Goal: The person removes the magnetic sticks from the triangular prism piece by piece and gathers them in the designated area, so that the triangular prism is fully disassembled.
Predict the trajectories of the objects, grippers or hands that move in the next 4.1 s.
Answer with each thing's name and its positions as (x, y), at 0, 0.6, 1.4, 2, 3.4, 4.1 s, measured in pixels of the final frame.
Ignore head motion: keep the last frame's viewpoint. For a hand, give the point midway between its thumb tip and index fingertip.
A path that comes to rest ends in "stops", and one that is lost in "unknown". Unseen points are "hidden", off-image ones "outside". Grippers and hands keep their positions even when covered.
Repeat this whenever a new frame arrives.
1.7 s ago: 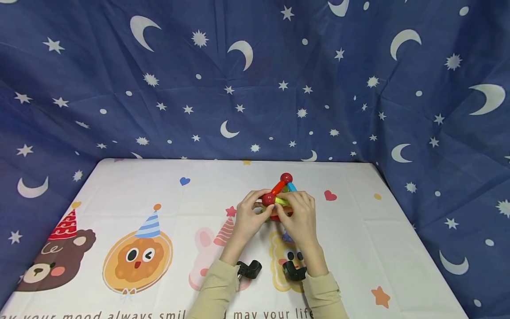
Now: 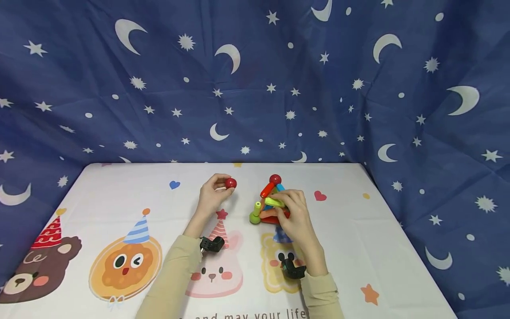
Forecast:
left hand: (232, 183) (233, 178) (232, 177) (228, 175) (284, 205) (286, 206)
right hand: (273, 203) (280, 203) (282, 204) (282, 204) (288, 205) (288, 205)

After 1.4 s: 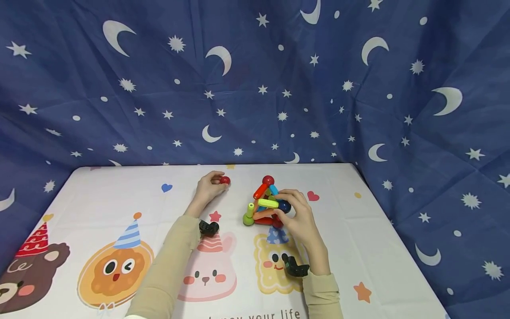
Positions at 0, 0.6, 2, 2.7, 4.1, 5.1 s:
short lime green magnetic stick: (268, 203) (268, 203) (271, 206) (271, 209) (246, 206) (218, 190)
left hand: (225, 179) (220, 177) (276, 206) (279, 207) (250, 207) (215, 190)

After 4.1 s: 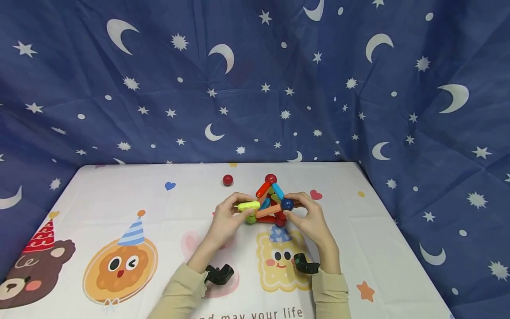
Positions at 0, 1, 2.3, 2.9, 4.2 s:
short lime green magnetic stick: (249, 205) (221, 188) stops
left hand: (253, 205) (218, 188) (214, 184) (236, 194) (253, 207)

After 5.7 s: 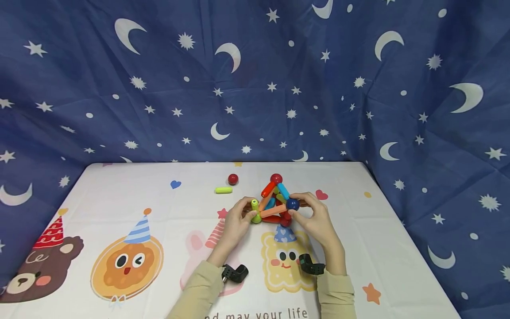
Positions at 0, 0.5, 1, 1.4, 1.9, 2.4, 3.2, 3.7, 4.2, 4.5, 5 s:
short lime green magnetic stick: (255, 206) (253, 203) (233, 195) (224, 197) stops
left hand: (257, 206) (255, 203) (233, 197) (224, 198) (221, 199) (217, 197) (215, 196) (217, 192) (246, 183) (264, 182) (273, 187)
right hand: (289, 205) (288, 205) (289, 205) (289, 204) (289, 204) (289, 205) (288, 205) (291, 198) (285, 179) (279, 173) (274, 176)

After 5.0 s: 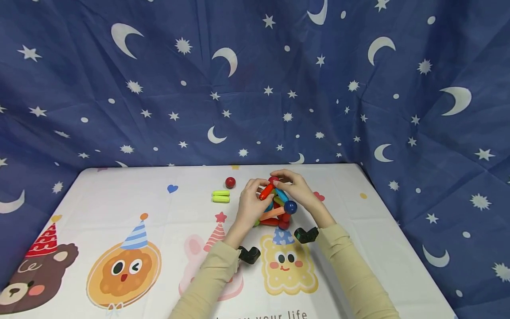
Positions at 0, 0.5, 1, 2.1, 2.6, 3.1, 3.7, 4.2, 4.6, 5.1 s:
short red magnetic stick: (266, 191) (265, 191) (263, 189) (227, 199) (219, 202) stops
left hand: (271, 189) (269, 188) (268, 187) (225, 199) (215, 203) (214, 204) (212, 202) (223, 200) (257, 204) (281, 208)
right hand: (272, 179) (271, 178) (271, 178) (290, 187) (296, 198) (292, 203) stops

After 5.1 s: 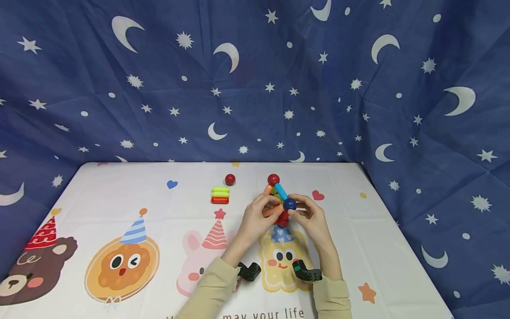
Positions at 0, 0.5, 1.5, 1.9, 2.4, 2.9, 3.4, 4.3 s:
long peach magnetic stick: (272, 211) (274, 210) (273, 210) (262, 207) (256, 204) (255, 204) (253, 203) (249, 202)
left hand: (280, 206) (283, 207) (279, 207) (265, 207) (258, 206) (257, 206) (255, 207) (251, 204)

